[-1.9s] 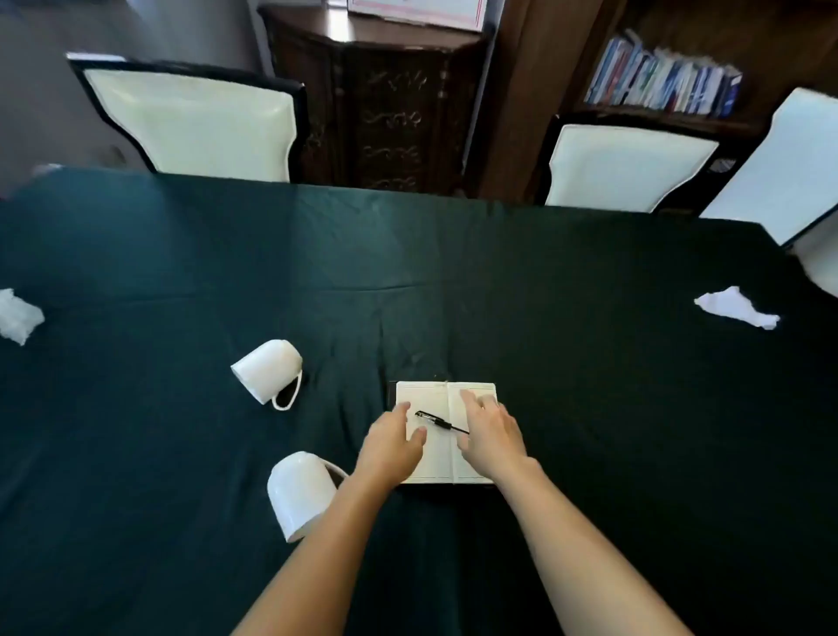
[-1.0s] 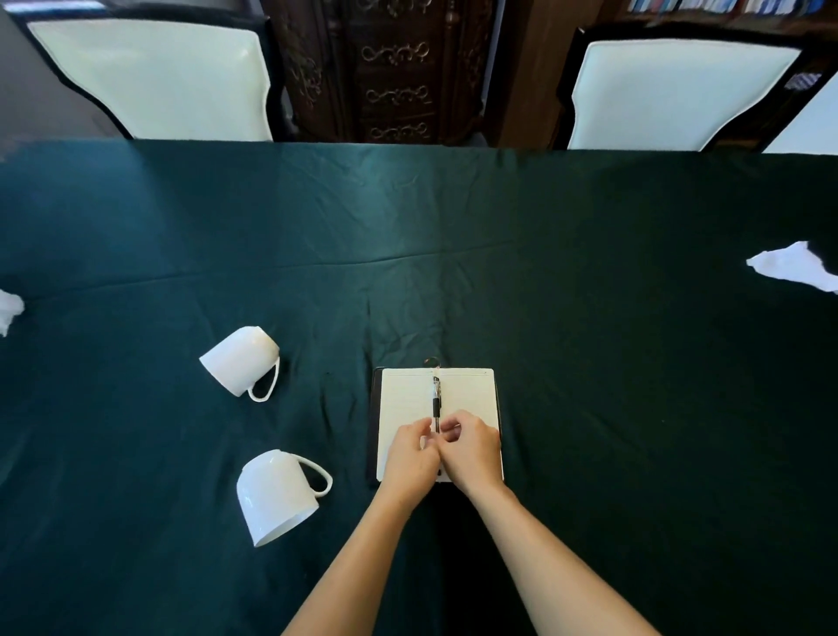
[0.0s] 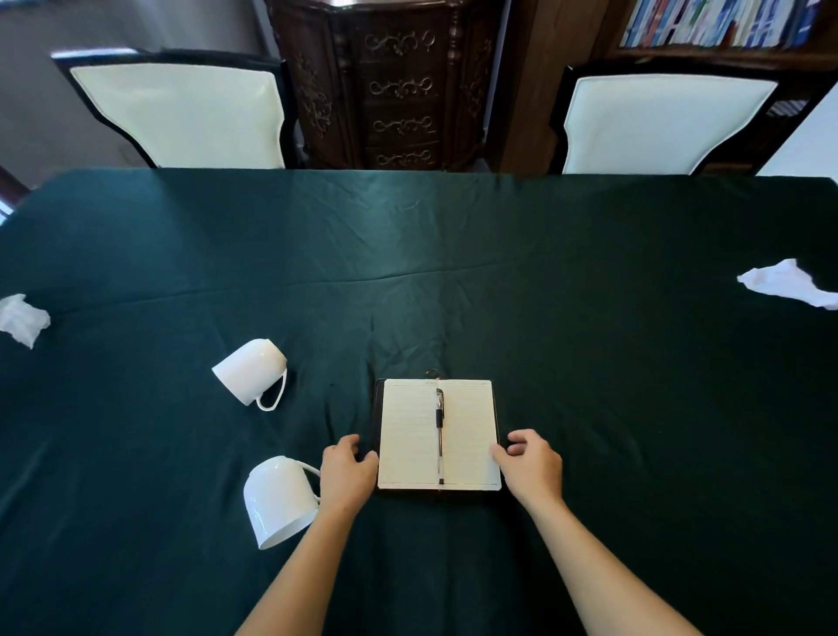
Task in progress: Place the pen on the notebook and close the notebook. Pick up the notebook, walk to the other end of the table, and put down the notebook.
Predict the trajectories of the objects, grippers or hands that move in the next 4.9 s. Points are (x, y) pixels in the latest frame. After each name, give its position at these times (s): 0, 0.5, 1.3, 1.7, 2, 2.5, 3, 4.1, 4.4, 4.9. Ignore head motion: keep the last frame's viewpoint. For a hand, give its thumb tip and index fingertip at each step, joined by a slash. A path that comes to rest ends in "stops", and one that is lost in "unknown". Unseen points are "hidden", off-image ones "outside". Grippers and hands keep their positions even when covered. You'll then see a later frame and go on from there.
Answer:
brown leather notebook: (439, 434) (456, 429) (471, 421) (482, 421) (522, 469) outside hidden hidden hidden hidden
left hand: (370, 454)/(354, 437) (416, 435)/(416, 425) (497, 467)/(487, 430) (470, 441)/(462, 425) (495, 497)/(500, 465) outside unknown
right hand: (493, 447)/(506, 439) (500, 441)/(502, 438) (493, 439)/(494, 439) (515, 439)/(506, 427) (560, 506)/(553, 483) outside unknown

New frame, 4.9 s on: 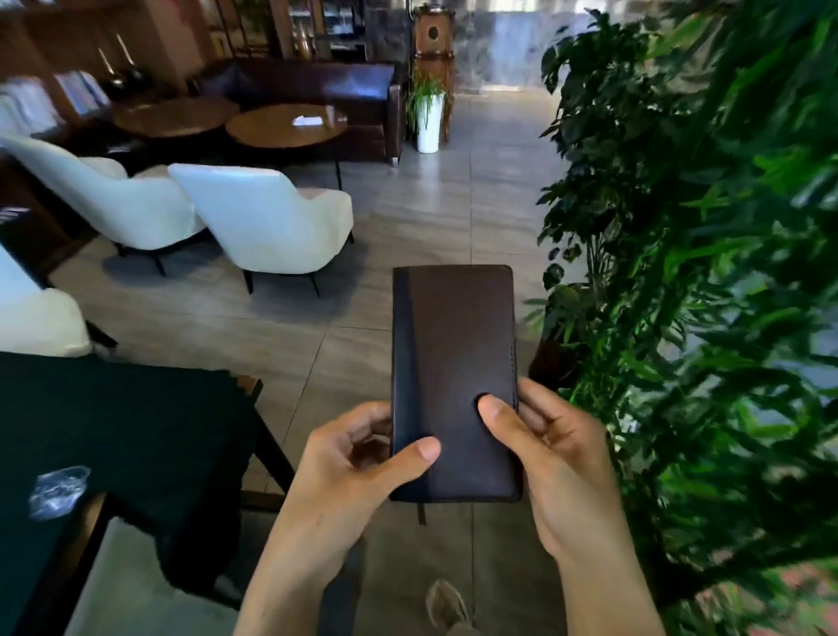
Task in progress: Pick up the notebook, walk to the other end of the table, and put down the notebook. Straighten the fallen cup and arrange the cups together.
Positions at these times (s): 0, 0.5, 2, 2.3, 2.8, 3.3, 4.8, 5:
brown leather notebook: (456, 383) (360, 271) (9, 377) (31, 402) (142, 410) (167, 409) hidden hidden
left hand: (432, 441)/(426, 405) (356, 309)/(353, 306) (28, 392)/(15, 391) (48, 413)/(35, 422) (163, 420)/(141, 437) (186, 418)/(172, 443) unknown
right hand: (480, 399)/(480, 366) (389, 279)/(379, 255) (45, 371)/(41, 376) (60, 392)/(61, 397) (171, 403)/(182, 396) (188, 404)/(200, 389) outside unknown

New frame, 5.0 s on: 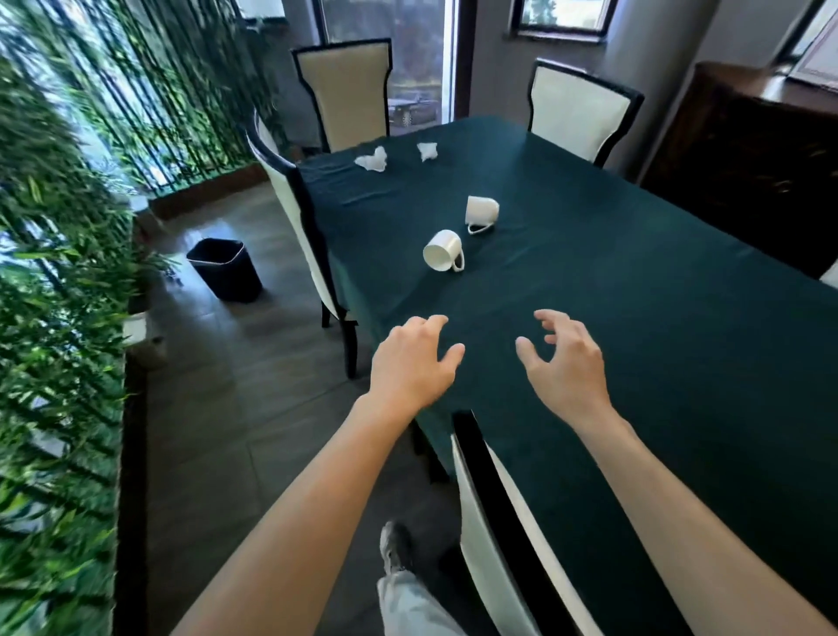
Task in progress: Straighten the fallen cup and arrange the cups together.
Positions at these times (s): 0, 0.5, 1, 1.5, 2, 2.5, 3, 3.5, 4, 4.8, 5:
white mug: (444, 250) (444, 250) (444, 250) (444, 250) (444, 250) (445, 250) (427, 237) (391, 238) (381, 242) stops
left hand: (460, 343)/(442, 315) (403, 244)/(396, 230) (388, 214)/(387, 205) (407, 192)/(414, 185) (426, 227)/(437, 216) (435, 235)/(440, 231) (417, 218)/(424, 220) (385, 220)/(394, 223) (376, 225)/(387, 230) (398, 205)/(400, 215) (415, 182)/(417, 193)
right hand: (520, 343)/(534, 318) (441, 251)/(450, 232) (448, 234)/(460, 219) (457, 230)/(473, 219) (462, 255)/(477, 245) (450, 264)/(459, 251) (433, 242)/(428, 244) (377, 241)/(373, 240) (366, 244)/(363, 240) (408, 250)/(413, 245) (440, 230)/(447, 226)

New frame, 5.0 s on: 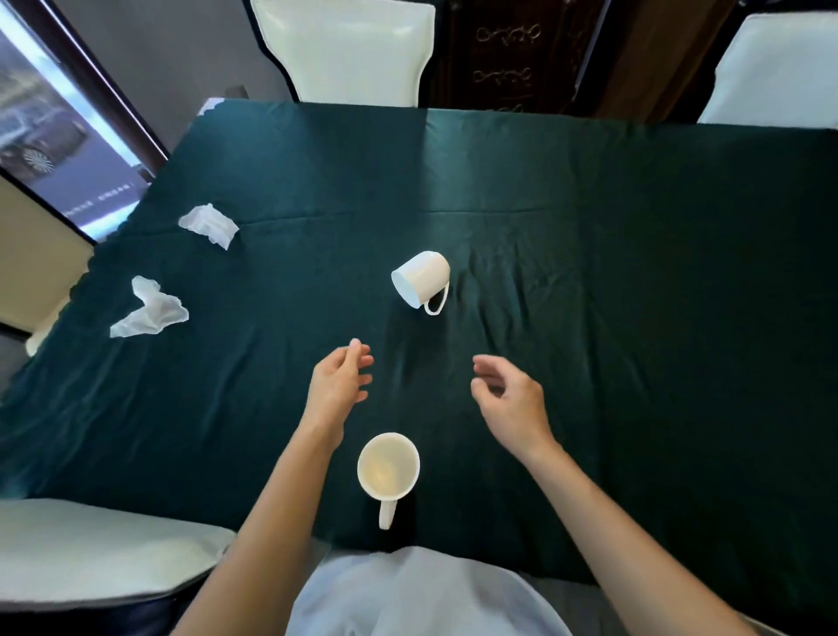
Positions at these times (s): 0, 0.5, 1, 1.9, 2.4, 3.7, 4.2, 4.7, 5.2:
white mug: (422, 278) (422, 278) (421, 278) (433, 268) (503, 312) (502, 468) stops
left hand: (354, 340)/(371, 350) (360, 253)/(376, 268) (391, 248)/(399, 260) (398, 265)/(411, 256) (471, 331)/(476, 290) (480, 486)/(482, 452) (472, 487)/(466, 446) (377, 496)/(369, 483) (391, 509)/(412, 512)
right hand: (480, 384)/(473, 364) (446, 298)/(452, 272) (417, 296)/(448, 251) (431, 266)/(460, 248) (532, 328)/(515, 338) (529, 484)/(506, 473) (525, 492)/(524, 475) (503, 520)/(503, 513) (486, 514)/(478, 512)

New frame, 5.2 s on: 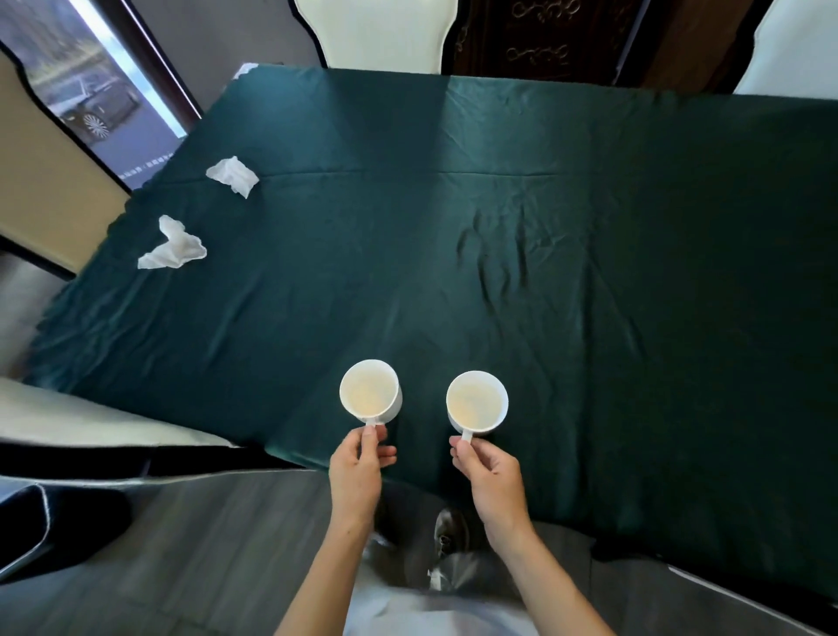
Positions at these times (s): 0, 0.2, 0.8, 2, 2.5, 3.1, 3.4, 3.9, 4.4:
white mug: (372, 392) (376, 387) (159, 404) outside outside outside outside (69, 281) (80, 300)
white mug: (477, 403) (476, 401) (302, 418) outside outside outside outside (98, 287) (111, 303)
left hand: (367, 430)/(387, 434) (371, 419)/(389, 436) (113, 484)/(154, 516) outside outside outside outside (53, 290)/(58, 305) (57, 327)/(69, 336)
right hand: (458, 444)/(449, 439) (460, 433)/(446, 443) (303, 475)/(278, 496) outside outside outside (7, 266)/outside (107, 297)/(92, 314) (98, 331)/(90, 346)

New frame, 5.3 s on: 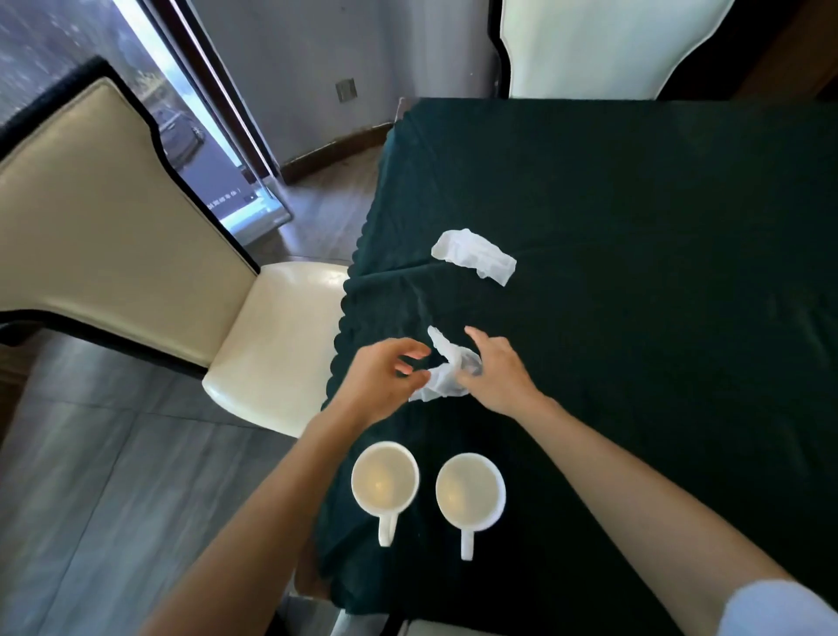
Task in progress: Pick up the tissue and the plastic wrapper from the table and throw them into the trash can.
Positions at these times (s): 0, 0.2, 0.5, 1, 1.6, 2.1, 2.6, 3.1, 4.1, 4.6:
crumpled white tissue: (448, 371) (438, 381) (443, 331) (433, 309) (428, 314) (394, 310) (321, 316) (332, 488) outside hidden
crumpled white tissue: (474, 256) (474, 256) (474, 256) (474, 256) (463, 252) (456, 271) (368, 373) (323, 540) outside outside
left hand: (424, 374)/(427, 353) (433, 368)/(435, 337) (438, 338)/(445, 336) (432, 307)/(442, 307) (418, 315)/(433, 301) (384, 308)/(393, 300) (279, 317)/(303, 322) (234, 612)/(297, 550) unknown
right hand: (459, 368)/(469, 333) (456, 376)/(449, 380) (445, 325)/(440, 322) (445, 299)/(444, 297) (483, 247)/(477, 234) (469, 256)/(456, 254) (361, 373)/(363, 365) (294, 560)/(304, 527) unknown

